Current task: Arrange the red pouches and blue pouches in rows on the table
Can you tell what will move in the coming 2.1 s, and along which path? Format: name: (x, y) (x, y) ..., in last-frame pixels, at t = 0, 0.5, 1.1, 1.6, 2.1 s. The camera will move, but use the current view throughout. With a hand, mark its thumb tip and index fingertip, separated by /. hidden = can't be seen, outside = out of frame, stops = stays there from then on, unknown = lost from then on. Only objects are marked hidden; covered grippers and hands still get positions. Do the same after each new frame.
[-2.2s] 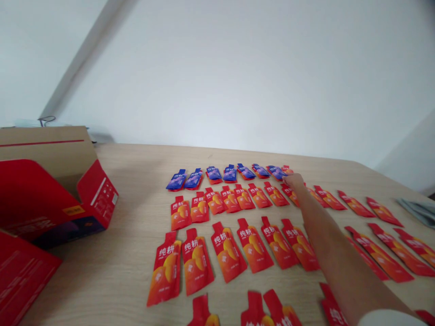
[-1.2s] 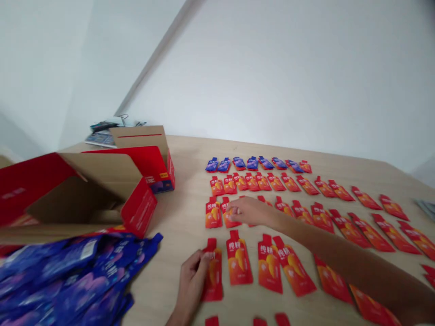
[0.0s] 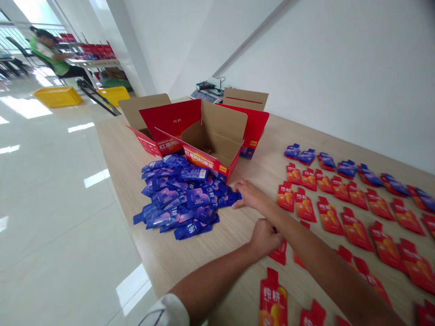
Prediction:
blue pouch: (228, 196) (231, 200) (274, 191) (288, 215) (278, 211)
left hand: (287, 233)/(288, 235) (286, 228)/(277, 236) (282, 223)/(278, 234) (282, 223)/(288, 213) (283, 218)/(274, 216)
right hand: (234, 209)/(233, 192) (238, 210)/(238, 198) (284, 183)/(280, 182) (296, 197)/(292, 200) (299, 198)/(284, 190)

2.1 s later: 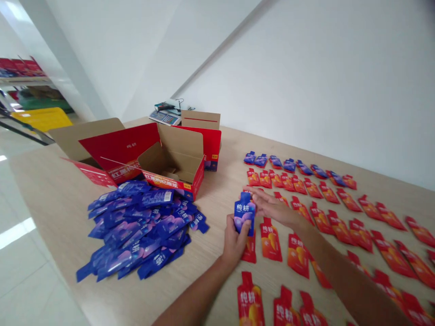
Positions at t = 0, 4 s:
blue pouch: (244, 216) (350, 183)
right hand: (253, 200)/(243, 195) (353, 203)/(347, 199)

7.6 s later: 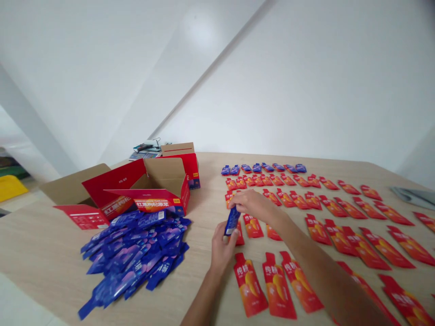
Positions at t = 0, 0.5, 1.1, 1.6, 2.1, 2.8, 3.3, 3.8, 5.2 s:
blue pouch: (232, 221) (218, 212) (234, 206) (223, 220) (224, 223) (233, 191) (233, 182) stops
left hand: (235, 229)/(233, 226) (219, 219)/(225, 216) (219, 219)/(223, 215) (219, 219)/(223, 220) (218, 219)/(220, 220) (210, 217)/(219, 221) (204, 219)/(218, 224) unknown
right hand: (237, 207)/(229, 210) (225, 228)/(224, 222) (237, 214)/(240, 216) (223, 231)/(223, 233) (227, 223)/(228, 213) (234, 194)/(237, 198) (235, 182)/(239, 184) (236, 182)/(237, 185) (171, 248)/(168, 235)

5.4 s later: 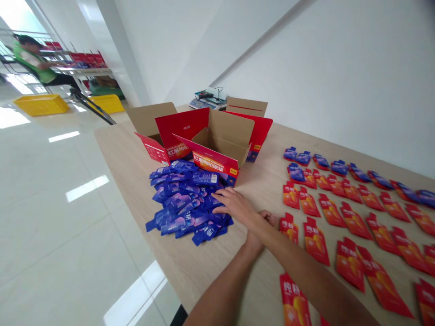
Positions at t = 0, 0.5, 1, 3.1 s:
blue pouch: (220, 209) (220, 204) (261, 217) (310, 175)
right hand: (213, 213)/(210, 196) (221, 206)/(217, 199) (271, 227)/(259, 223) (313, 178)/(314, 180)

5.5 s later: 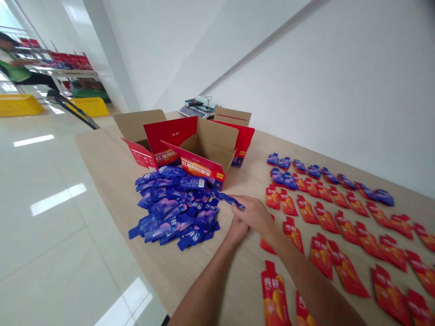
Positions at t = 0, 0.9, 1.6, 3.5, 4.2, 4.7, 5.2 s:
blue pouch: (229, 200) (251, 218) hidden (301, 182) stops
blue pouch: hidden hidden hidden (209, 206) (213, 193) (257, 205) (258, 208)
left hand: (251, 208)/(251, 212) (247, 201)/(253, 204) (247, 206)/(251, 208) unknown
right hand: (234, 205)/(226, 196) (257, 229)/(258, 232) unknown

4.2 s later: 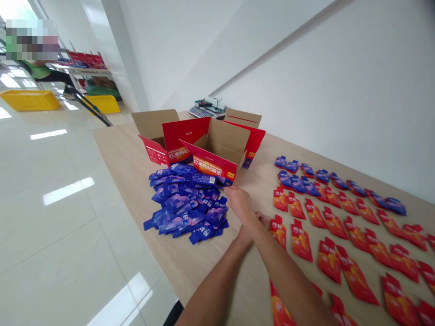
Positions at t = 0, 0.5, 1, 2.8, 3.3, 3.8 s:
blue pouch: (223, 191) (268, 205) (268, 208) (324, 188) (331, 189) (321, 187)
left hand: (272, 218)/(262, 225) (250, 200)/(258, 200) (269, 213)/(270, 209) unknown
right hand: (226, 191)/(223, 191) (280, 197)/(275, 197) (269, 210)/(269, 194) (326, 191)/(330, 199) (330, 188)/(328, 186) (323, 194)/(318, 191)

